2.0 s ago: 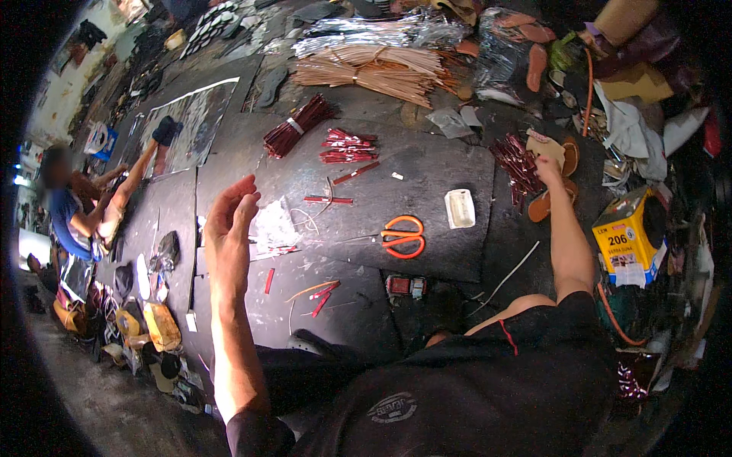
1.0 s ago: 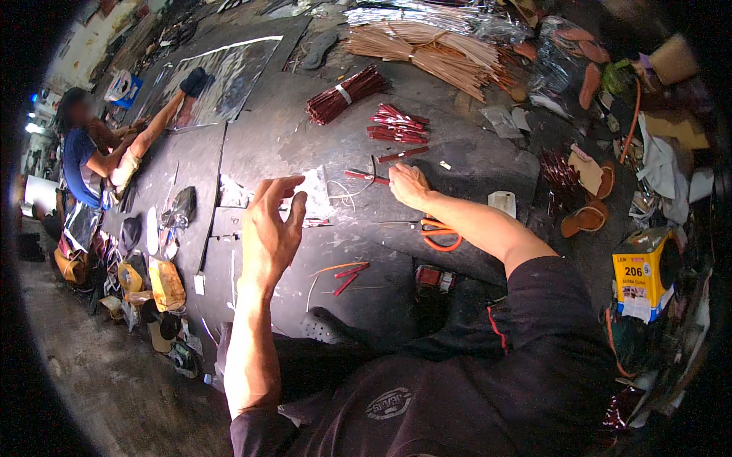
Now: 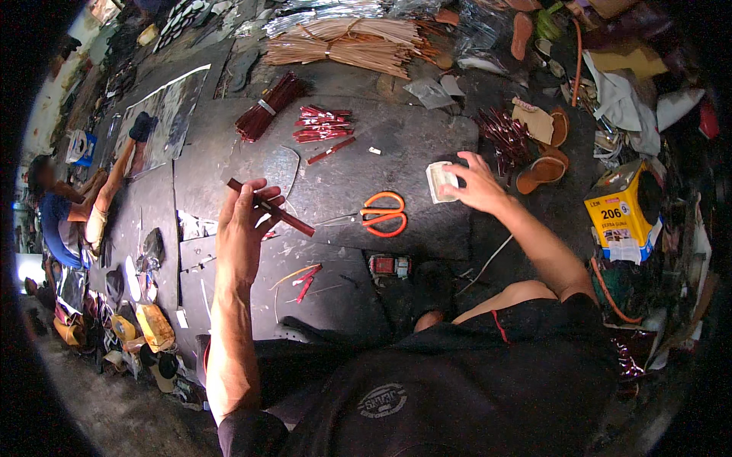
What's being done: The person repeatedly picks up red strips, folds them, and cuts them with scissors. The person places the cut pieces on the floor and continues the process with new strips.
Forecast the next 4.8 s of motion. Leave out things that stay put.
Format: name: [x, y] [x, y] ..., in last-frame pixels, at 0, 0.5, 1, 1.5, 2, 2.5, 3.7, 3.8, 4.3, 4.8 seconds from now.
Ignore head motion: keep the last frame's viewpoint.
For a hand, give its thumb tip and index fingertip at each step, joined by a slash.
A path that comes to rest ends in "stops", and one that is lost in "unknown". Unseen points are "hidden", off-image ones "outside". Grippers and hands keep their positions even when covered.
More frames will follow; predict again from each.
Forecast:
dark red strip with silver buckle: [271, 208] [295, 207] [296, 211] [300, 224] [294, 244] [299, 241] [293, 218] [295, 201] [398, 146] [398, 148]
left hand: [247, 186]/[263, 181] [269, 182]/[283, 179] [264, 189]/[281, 183] [280, 193]/[301, 189] [279, 206]/[300, 202] [283, 203]/[306, 202] [270, 200]/[288, 192] [267, 196]/[279, 184] [237, 211]/[243, 200] [251, 227]/[248, 212]
right hand: [444, 190]/[450, 168] [431, 207]/[441, 178] [428, 205]/[440, 183] [368, 204]/[336, 203] [335, 227]/[300, 232] [346, 240]/[315, 246] [337, 226]/[327, 207] [343, 211]/[334, 193] [417, 153]/[418, 140] [353, 151]/[338, 142]

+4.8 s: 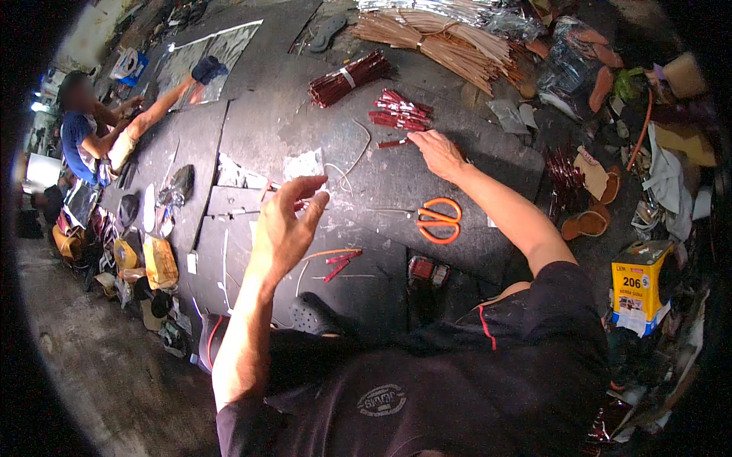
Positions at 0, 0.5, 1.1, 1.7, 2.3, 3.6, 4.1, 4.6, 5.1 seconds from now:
dark red strip with silver buckle: [399, 142] [384, 156] [383, 203] [395, 202] [418, 227] [412, 229] [412, 228] [397, 197] [477, 150]
left hand: [323, 197]/[321, 179] [348, 203]/[342, 190] [366, 176]/[375, 178] [383, 174]/[389, 177] [411, 192]/[418, 196] [410, 197]/[418, 204] [409, 193]/[420, 201] [382, 179]/[392, 180] [382, 209]/[383, 196]
right hand: [425, 148]/[413, 134] [398, 174]/[397, 151] [505, 198]/[511, 183] [492, 230]/[502, 208] [452, 228]/[432, 223] [442, 242]/[421, 243] [443, 237]/[423, 230] [431, 229]/[429, 200] [486, 153]/[490, 141]

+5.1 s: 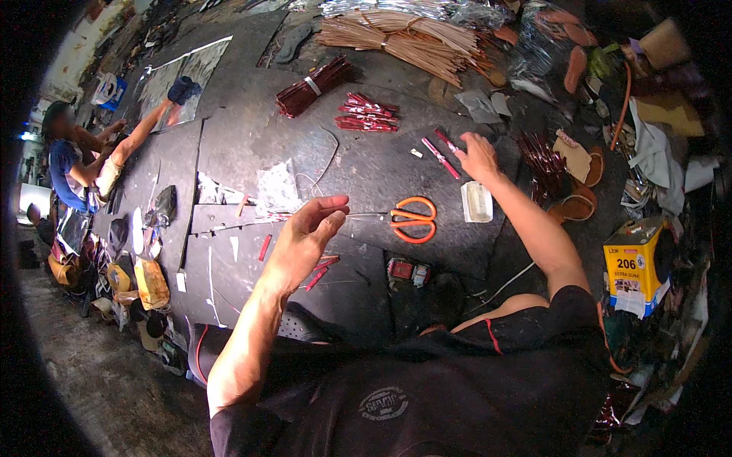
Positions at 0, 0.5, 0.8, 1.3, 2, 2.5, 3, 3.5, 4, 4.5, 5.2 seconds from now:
dark red strip with silver buckle: hidden hidden [349, 142] [358, 187] [344, 182] [354, 194] [366, 207] [371, 227] [361, 234] stops
left hand: [340, 215]/[345, 202] [320, 229]/[323, 215] [315, 220]/[316, 208] [351, 187]/[358, 186] [334, 170]/[343, 167] [341, 176]/[355, 175] [351, 183]/[367, 186] [360, 201]/[378, 207] [352, 209]/[369, 213] stops
right hand: [459, 147]/[462, 134] [387, 134]/[381, 128] [369, 159]/[369, 144] [424, 195]/[420, 167] [467, 229]/[477, 201] [467, 226]/[478, 204] [465, 225]/[480, 214] [408, 230]/[381, 230] [397, 239]/[365, 240] [398, 250]/[369, 249] [397, 243]/[371, 245]

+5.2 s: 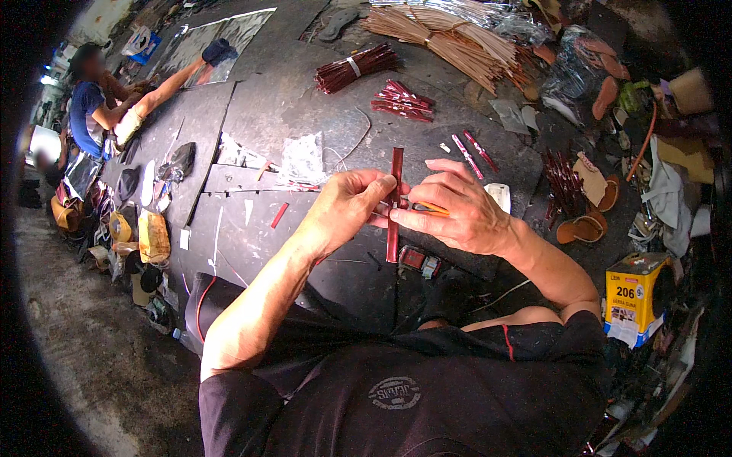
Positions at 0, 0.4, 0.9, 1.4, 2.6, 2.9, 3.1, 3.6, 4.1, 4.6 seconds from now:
dark red strip with silver buckle: [395, 205] [387, 180] [487, 134] hidden [490, 145] stops
dark red strip with silver buckle: hidden hidden hidden hidden [392, 173] [395, 175] [395, 178] [409, 205] [399, 212] [399, 209]
left hand: [392, 177]/[405, 193] [370, 160]/[385, 161] [396, 186]/[398, 180] [370, 191]/[371, 185] [390, 162]/[395, 165] [388, 155]/[396, 159] [386, 151]/[396, 160] [402, 170]/[415, 185] [393, 175]/[405, 194] [393, 172]/[407, 192]
right hand: [426, 221]/[402, 217] [422, 205]/[418, 177] [496, 149]/[500, 136] [426, 126]/[423, 118] [492, 215]/[503, 195] [484, 230]/[496, 203] [483, 228]/[497, 207] [461, 206]/[443, 193] [427, 218]/[403, 214] [432, 227]/[407, 223]

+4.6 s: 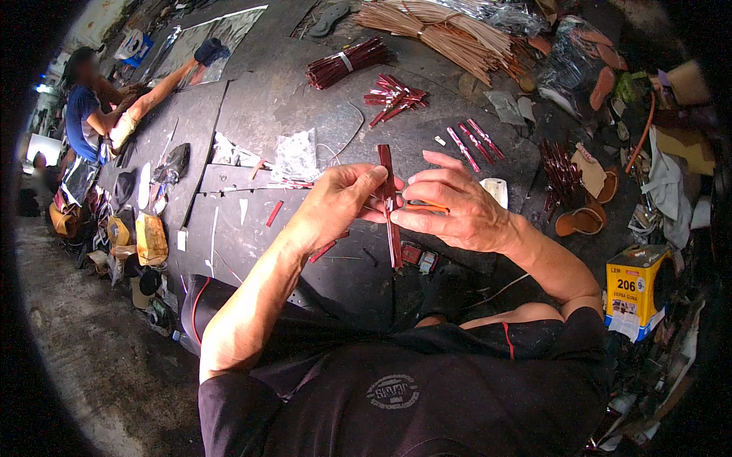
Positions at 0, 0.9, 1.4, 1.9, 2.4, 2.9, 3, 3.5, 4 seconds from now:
dark red strip with silver buckle: [390, 206] [392, 208] [388, 192] [422, 135] [485, 122] hidden hidden hidden [495, 131]
dark red strip with silver buckle: hidden hidden hidden hidden hidden hidden hidden [373, 98] [359, 176]
left hand: [383, 167]/[398, 188] [385, 171]/[398, 193] [375, 160]/[390, 171] [372, 175]/[373, 167] [372, 197]/[373, 185] [363, 194]/[367, 187] [362, 198]/[364, 187] [334, 189]/[333, 179] [352, 162]/[361, 158]
right hand: [425, 223]/[399, 220] [424, 214]/[399, 207] [427, 212]/[415, 194] [450, 155]/[449, 139] [500, 141]/[503, 131] [435, 123]/[435, 106] [416, 116]/[413, 101] [385, 109]/[374, 92] [403, 206]/[408, 154]

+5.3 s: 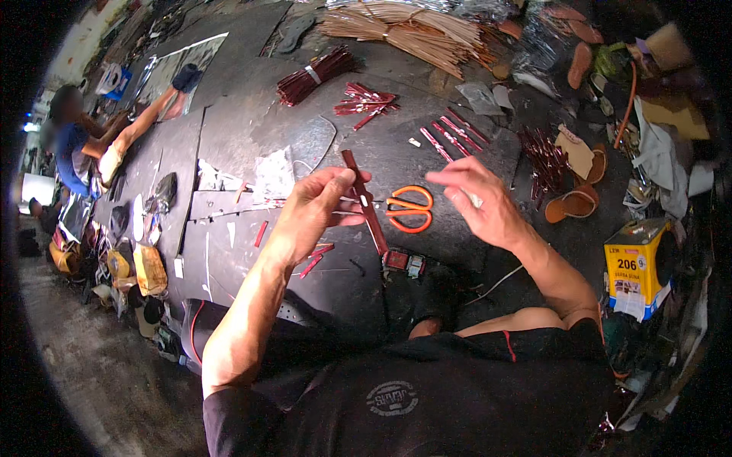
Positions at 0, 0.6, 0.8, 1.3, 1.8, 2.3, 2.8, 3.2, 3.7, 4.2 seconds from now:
dark red strip with silver buckle: [365, 202] [360, 212] [361, 210] [371, 212] [371, 219] [372, 219] [365, 197] [370, 164] [485, 115] hidden
left hand: [346, 168]/[361, 177] [346, 177]/[362, 189] [350, 177]/[364, 188] [363, 180]/[378, 190] [363, 184]/[380, 197] [365, 183]/[380, 196] [346, 172]/[362, 175] [348, 168]/[357, 163] [337, 192]/[344, 186] [329, 218]/[334, 209]
right hand: [451, 195]/[438, 181] [389, 220]/[364, 217] [394, 228]/[368, 226] [403, 221]/[378, 220] [400, 216]/[377, 210] [405, 230]/[377, 233] [398, 213]/[387, 190] [413, 180]/[410, 160] [488, 123]/[489, 109] [378, 113]/[368, 107]

